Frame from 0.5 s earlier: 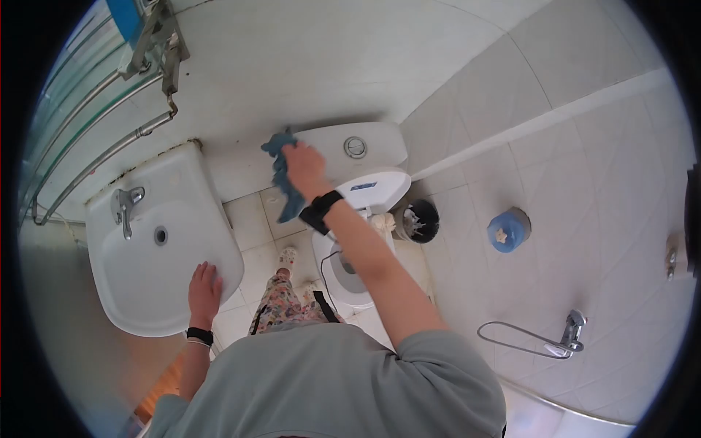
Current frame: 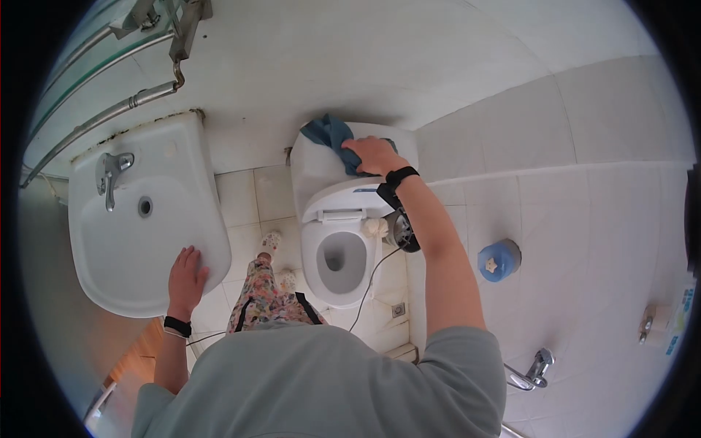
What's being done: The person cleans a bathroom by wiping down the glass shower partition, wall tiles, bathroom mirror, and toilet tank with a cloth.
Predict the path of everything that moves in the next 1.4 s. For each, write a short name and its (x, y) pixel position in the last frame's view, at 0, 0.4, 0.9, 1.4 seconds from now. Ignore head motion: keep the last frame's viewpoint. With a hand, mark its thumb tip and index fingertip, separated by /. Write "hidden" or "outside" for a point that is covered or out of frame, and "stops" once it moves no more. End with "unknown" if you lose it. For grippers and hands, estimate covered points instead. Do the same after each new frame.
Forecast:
blue cleaning cloth: (341, 142) (338, 166) (401, 172) (344, 166)
right hand: (362, 159)/(345, 147) (360, 178)/(353, 179) (408, 181)/(405, 181) (362, 182)/(356, 180)

